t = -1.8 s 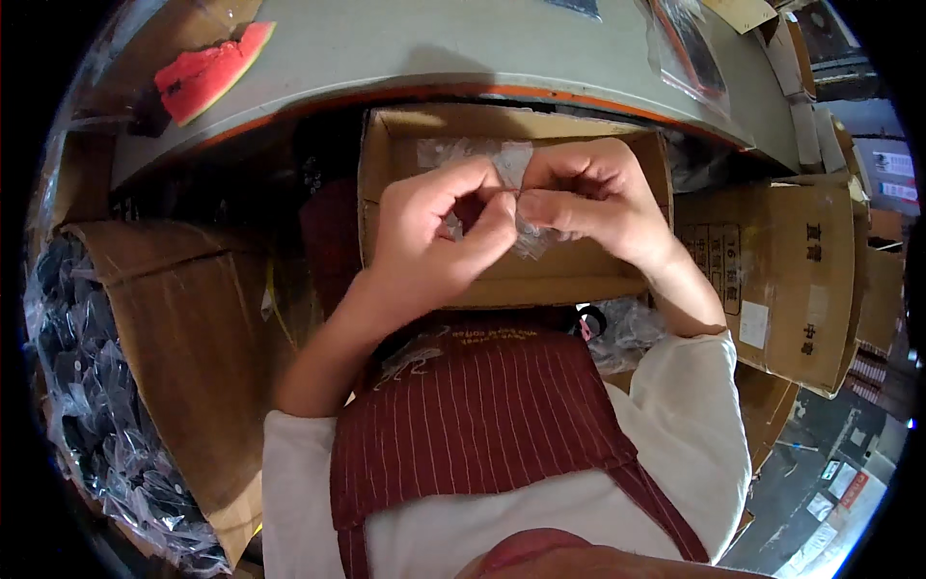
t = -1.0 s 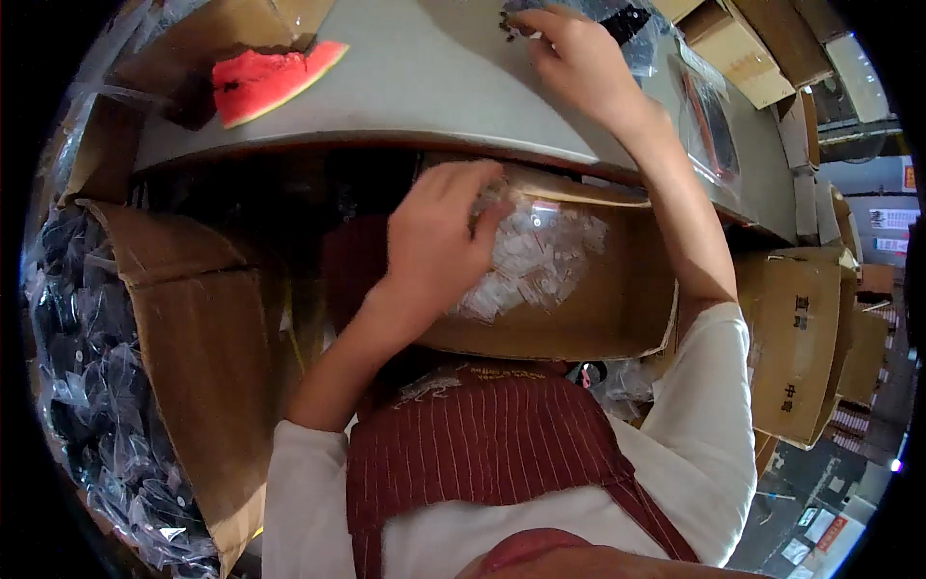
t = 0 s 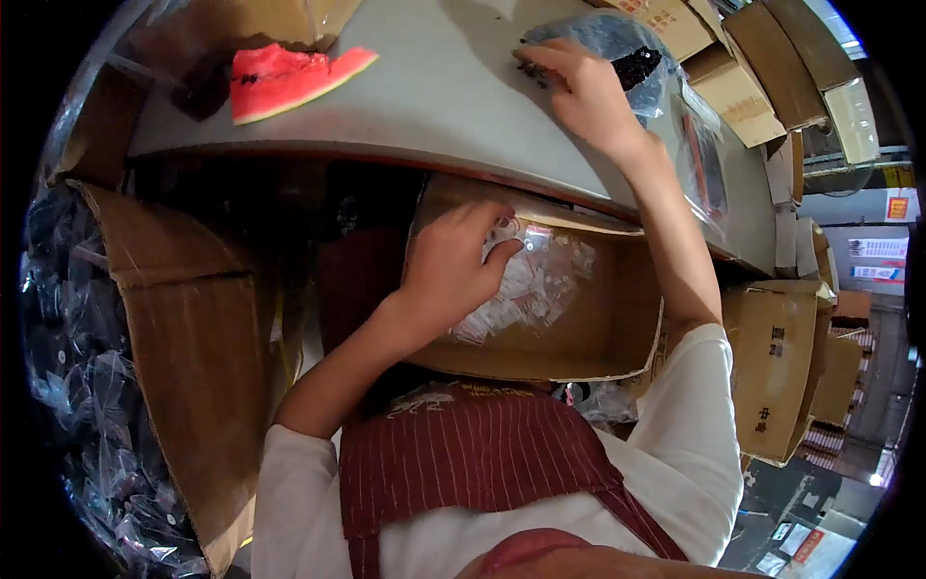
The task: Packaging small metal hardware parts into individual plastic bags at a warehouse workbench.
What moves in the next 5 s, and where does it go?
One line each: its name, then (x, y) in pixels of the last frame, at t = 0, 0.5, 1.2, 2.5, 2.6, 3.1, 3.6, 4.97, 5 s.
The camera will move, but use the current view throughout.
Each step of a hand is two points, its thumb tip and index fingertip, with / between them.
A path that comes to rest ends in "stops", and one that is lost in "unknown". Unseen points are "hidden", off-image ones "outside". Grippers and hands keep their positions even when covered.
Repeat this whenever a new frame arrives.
small clear zip bag with white washer: (506, 232) (513, 216) (512, 224) (517, 203) (517, 208) (536, 237) (563, 263) (569, 281) (578, 287)
pinch of small black screws: (531, 69) (549, 107) (546, 106) hidden hidden hidden hidden (565, 307) (578, 306)
left hand: (514, 243)/(507, 213) (528, 231)/(520, 207) (528, 236)/(517, 214) (526, 225)/(520, 195) (527, 227)/(522, 197) (541, 251)/(536, 215) (560, 276)/(557, 233) (566, 269)/(572, 269) (564, 254)/(560, 250)
right hand: (563, 80)/(521, 54) (570, 112)/(550, 91) (563, 100)/(553, 79) (555, 190)/(533, 185) (551, 208)/(534, 203) (573, 238)/(561, 235) (588, 252)/(581, 245) (610, 277)/(597, 264) (611, 264)/(597, 255)

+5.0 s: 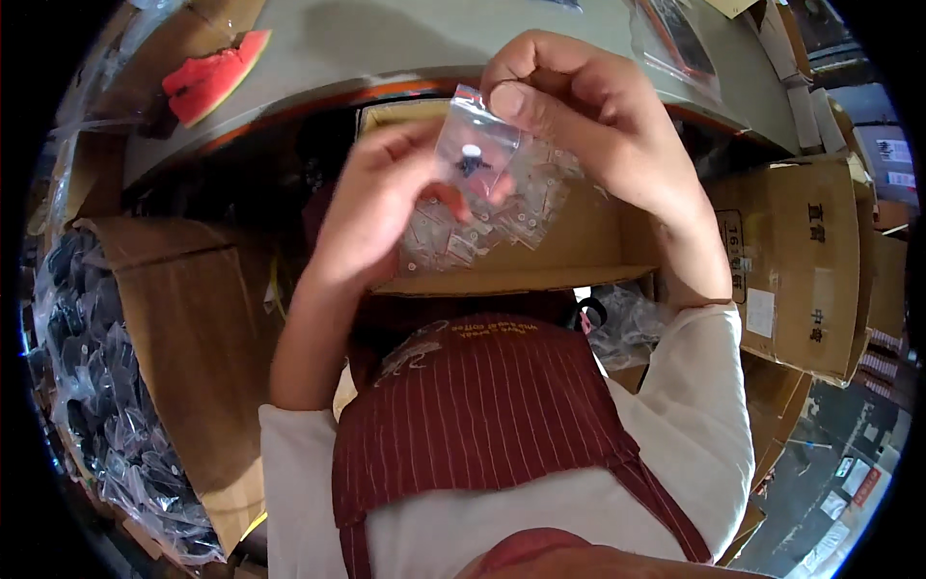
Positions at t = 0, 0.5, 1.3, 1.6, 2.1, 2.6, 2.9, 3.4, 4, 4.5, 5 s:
small clear zip bag with white washer: (476, 148) (474, 162) (479, 126) hidden hidden hidden hidden hidden hidden hidden hidden
pinch of small black screws: (470, 165) (466, 182) (481, 140) hidden hidden hidden hidden hidden hidden hidden hidden
small clear zip bag with white washer: hidden hidden hidden hidden (463, 169) (475, 158) (457, 167) (472, 163) (477, 194) (493, 204) (490, 215)
left hand: (461, 123)/(485, 130) (465, 92)/(470, 114) (464, 71)/(466, 98) (516, 208)/(491, 189) (464, 171)/(462, 178) (452, 148)/(469, 168) (437, 163)/(433, 150) (468, 181)/(451, 131) (455, 175)/(440, 154) (495, 209)/(486, 212) (489, 214)/(491, 219)
right hand: (502, 109)/(493, 109) (494, 92)/(486, 107) (487, 72)/(487, 102) unknown

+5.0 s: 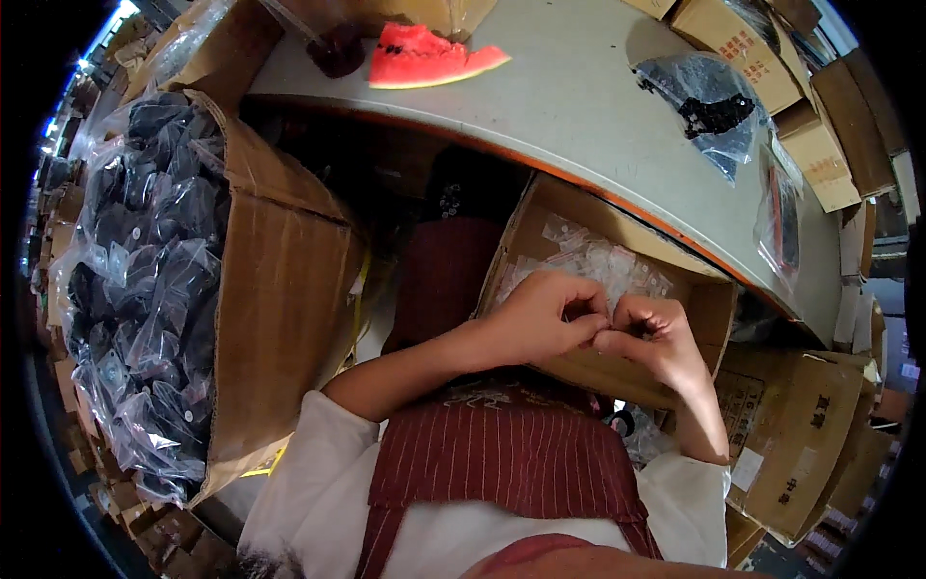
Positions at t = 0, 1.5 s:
small clear zip bag with white washer: (605, 324) (642, 269)
left hand: (607, 324)/(602, 326) (632, 304)/(646, 266)
right hand: (597, 340)/(621, 345) (637, 286)/(656, 252)

